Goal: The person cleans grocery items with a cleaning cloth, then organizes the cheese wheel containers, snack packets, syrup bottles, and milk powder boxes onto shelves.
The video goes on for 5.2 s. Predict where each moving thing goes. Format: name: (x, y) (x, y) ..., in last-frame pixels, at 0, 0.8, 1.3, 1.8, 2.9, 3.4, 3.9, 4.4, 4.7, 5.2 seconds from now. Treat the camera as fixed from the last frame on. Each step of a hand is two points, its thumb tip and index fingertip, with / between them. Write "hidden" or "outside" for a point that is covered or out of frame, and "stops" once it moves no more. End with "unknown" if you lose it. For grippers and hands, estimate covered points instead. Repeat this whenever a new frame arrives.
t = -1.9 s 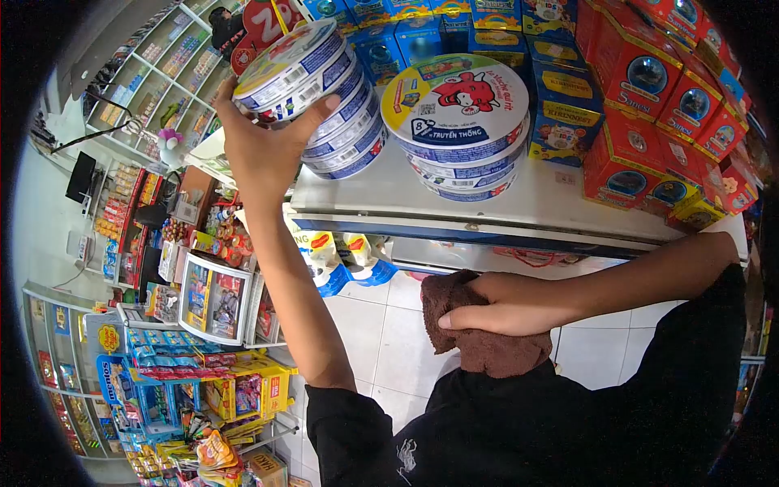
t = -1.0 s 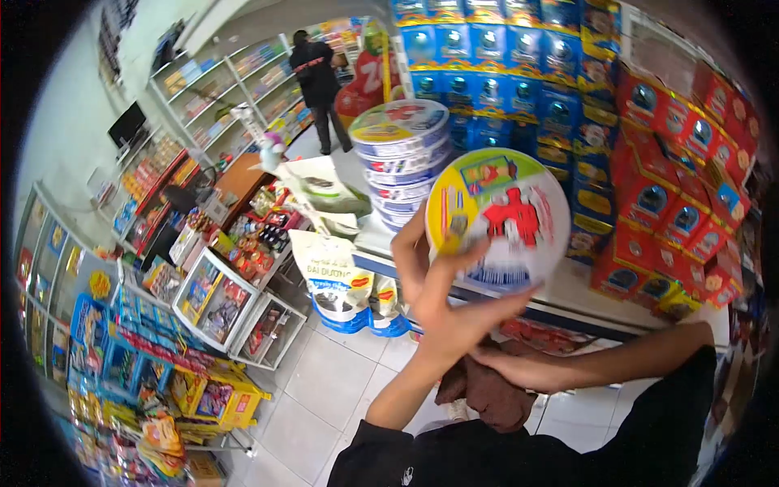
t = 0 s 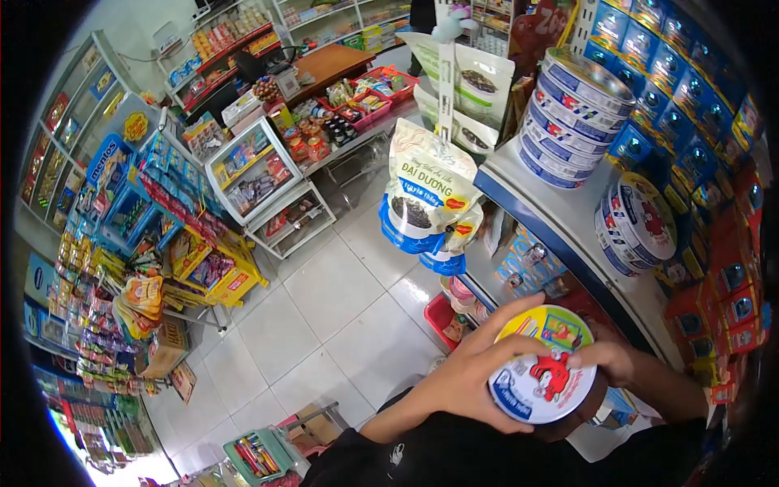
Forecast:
brown cleaning cloth: (582, 408) (585, 296) (571, 294) (546, 348) (539, 371) (568, 352) (593, 369) (612, 370) (608, 392) (570, 418)
round cheese box with yellow-green label: (543, 364) (548, 353) (535, 348) (549, 399) (530, 400) (529, 400) (551, 390) (563, 380) (558, 373) (530, 347)
left hand: (528, 419)/(554, 354) (529, 403)/(554, 339) (531, 400)/(511, 309) (547, 415)/(550, 319) (529, 427)/(513, 322) (511, 447)/(518, 345) (534, 422)/(543, 382) (544, 405)/(547, 367) (542, 407)/(533, 352) (516, 370)/(491, 310)
right hand: (572, 360)/(546, 338) (573, 359)/(556, 317) (561, 348)/(556, 322) (535, 395)/(523, 351) (541, 398)/(526, 359) (582, 351)/(543, 329) (577, 326)/(538, 350) (591, 310)/(556, 334) (582, 342)/(551, 348) (560, 423)/(548, 425)

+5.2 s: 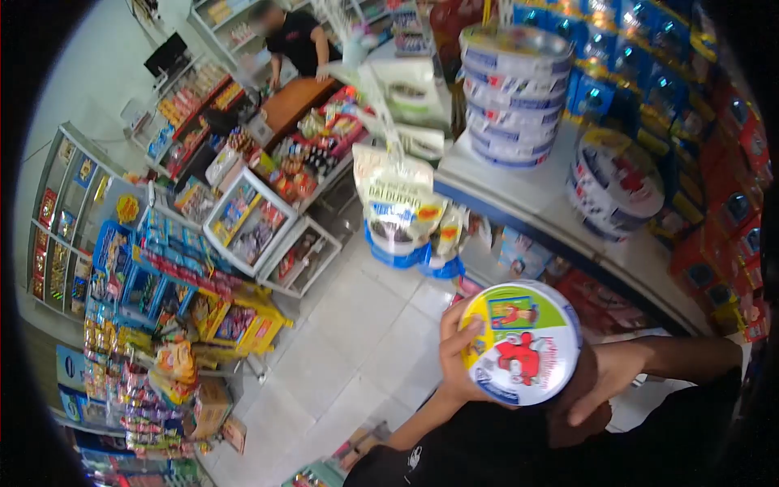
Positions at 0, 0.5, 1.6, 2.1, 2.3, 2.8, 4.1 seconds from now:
brown cleaning cloth: (577, 408) (576, 396) (551, 378) (546, 377) (479, 337) (587, 370) (551, 345)
round cheese box with yellow-green label: (520, 343) (527, 24) (515, 31) stops
round cheese box with yellow-green label: (618, 174) (618, 174) (623, 176) (610, 221) (596, 311) (550, 312) (507, 332)
left hand: (513, 368)/(471, 316) (573, 89)/(488, 8) (634, 232)/(610, 165) (613, 325)/(579, 259) (582, 408)/(548, 352) (550, 389)/(513, 316) (560, 352)/(542, 268)
right hand: (564, 417)/(557, 416) (557, 412)/(563, 401) (549, 411)/(554, 383) (545, 354)/(543, 321) (603, 286)/(564, 269) (577, 329)/(551, 300) (560, 381)/(539, 360)

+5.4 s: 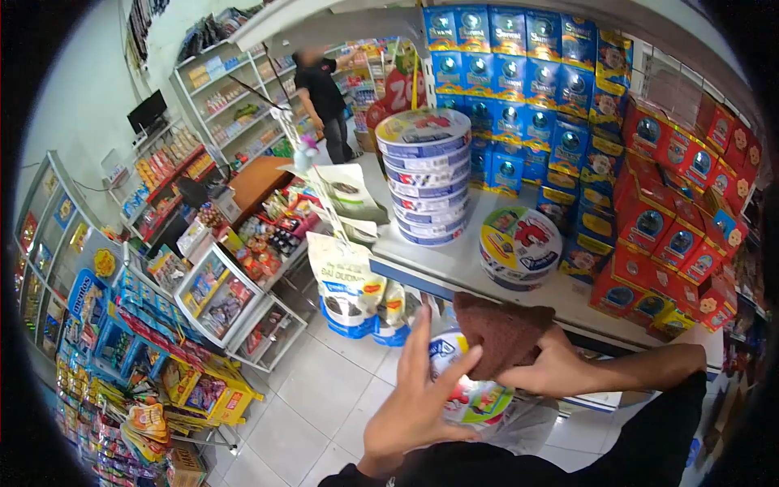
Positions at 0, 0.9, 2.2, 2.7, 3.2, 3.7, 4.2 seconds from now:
brown cleaning cloth: (499, 334) (479, 382) (482, 381) (477, 368) (478, 375) (475, 377) (477, 395)
round cheese box with yellow-green label: (469, 380) (414, 239) (425, 111) stops
round cheese box with yellow-green label: (521, 241) (521, 241) (521, 241) (521, 241) (521, 241) (525, 239) (518, 259)
left hand: (482, 424)/(480, 345) (464, 284)/(404, 219) (450, 133)/(390, 109) (451, 140)/(387, 112) (446, 140)/(389, 114) (552, 296)/(547, 235) (532, 294)/(525, 260)
right hand: (492, 375)/(485, 325) (487, 388)/(471, 371) (490, 401)/(492, 389) (485, 392)/(478, 377) (484, 396)/(477, 381) (488, 399)/(485, 386) (489, 412)/(486, 407)

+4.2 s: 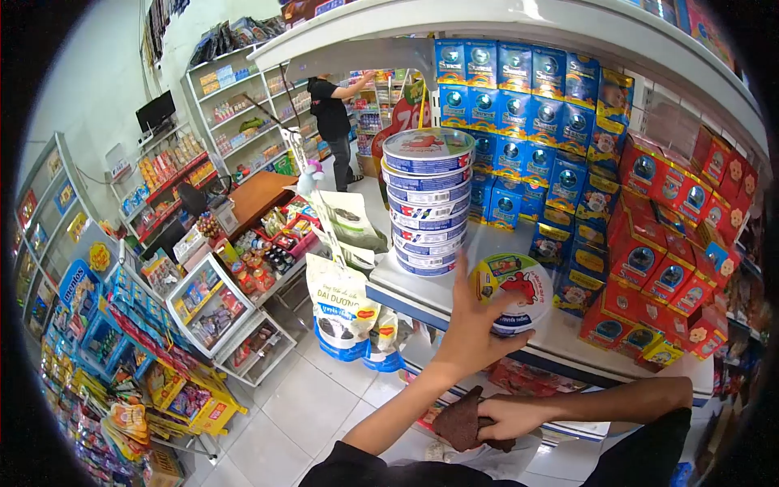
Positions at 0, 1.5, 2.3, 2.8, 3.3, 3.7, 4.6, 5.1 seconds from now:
brown cleaning cloth: (465, 421) (462, 380) (500, 428) (462, 394) (469, 386) (475, 371) (494, 394) (478, 414)
round cheese box with yellow-green label: (511, 292) (474, 433) (456, 430) (430, 411) (441, 418) (476, 416) (431, 389) (422, 134)
left hand: (523, 327)/(518, 294) (470, 460)/(439, 447) (447, 461)/(421, 438) (418, 449)/(410, 369) (454, 446)/(438, 353) (487, 441)/(439, 349) (439, 426)/(380, 355) (467, 172)/(359, 120)
right hand: (477, 438)/(473, 434) (473, 410)/(455, 414) (461, 391)/(467, 413) (463, 432)/(460, 409) (460, 429)/(442, 400) (465, 412)/(442, 368) (470, 357)/(461, 372) (457, 418)/(463, 408)

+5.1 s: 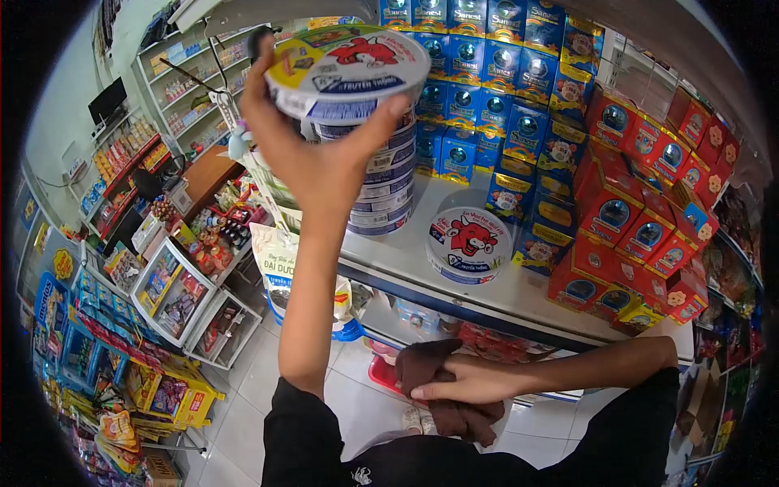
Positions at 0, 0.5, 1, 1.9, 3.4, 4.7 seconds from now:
brown cleaning cloth: (441, 387) (437, 381) (438, 384) (455, 353) (409, 383) (402, 376)
round cheese box with yellow-green label: (347, 71) (366, 82) stops
round white cheese box with red cow: (469, 242) (469, 242) (469, 242) (406, 364) (390, 371) (371, 59)
left hand: (399, 107)/(272, 62) (392, 89)/(312, 72) (460, 193)/(389, 117) (426, 412)/(391, 349) (455, 416)/(361, 359) (421, 69)/(371, 49)
right hand: (415, 395)/(424, 381) (418, 401)/(434, 391) (417, 390)/(440, 394) (452, 294)/(413, 330) (433, 429)/(424, 397) (441, 390)/(431, 379)

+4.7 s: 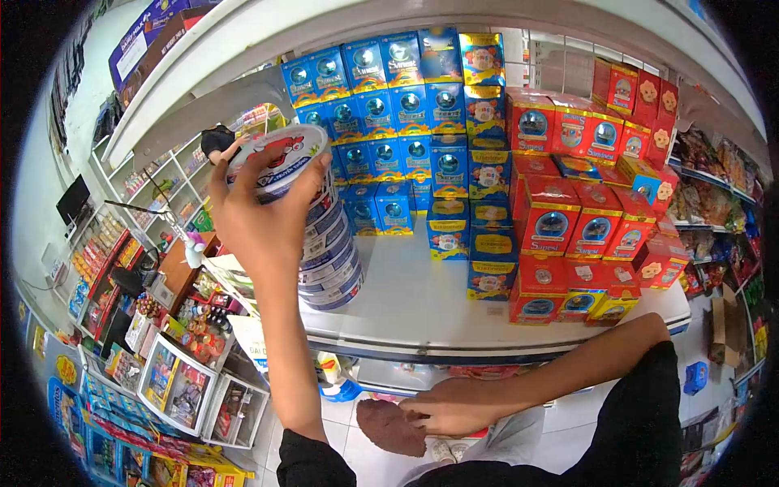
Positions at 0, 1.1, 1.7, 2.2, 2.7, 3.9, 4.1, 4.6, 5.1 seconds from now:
brown cleaning cloth: (392, 426) (423, 432) (418, 418) (426, 442) (422, 428) (425, 444) (423, 439) (420, 448) (421, 439)
small blue Sanest box: (449, 167) (449, 167) (449, 167) (449, 167) (449, 167) (449, 167) (449, 167) (446, 169) (424, 160)
left hand: (316, 162)/(270, 154) outside (567, 485)/(614, 422) (370, 100)/(330, 91) (353, 97)/(314, 91) (436, 174)/(421, 145) (454, 184)/(443, 147) (452, 182)/(437, 148) (424, 176)/(413, 149)
right hand: (431, 430)/(420, 422) (444, 432)/(439, 429) (431, 436)/(436, 424) (445, 433)/(436, 432) (448, 429)/(437, 428) (451, 435)/(431, 436) (450, 436)/(439, 432) (450, 447)/(438, 444) (449, 434)/(439, 432)

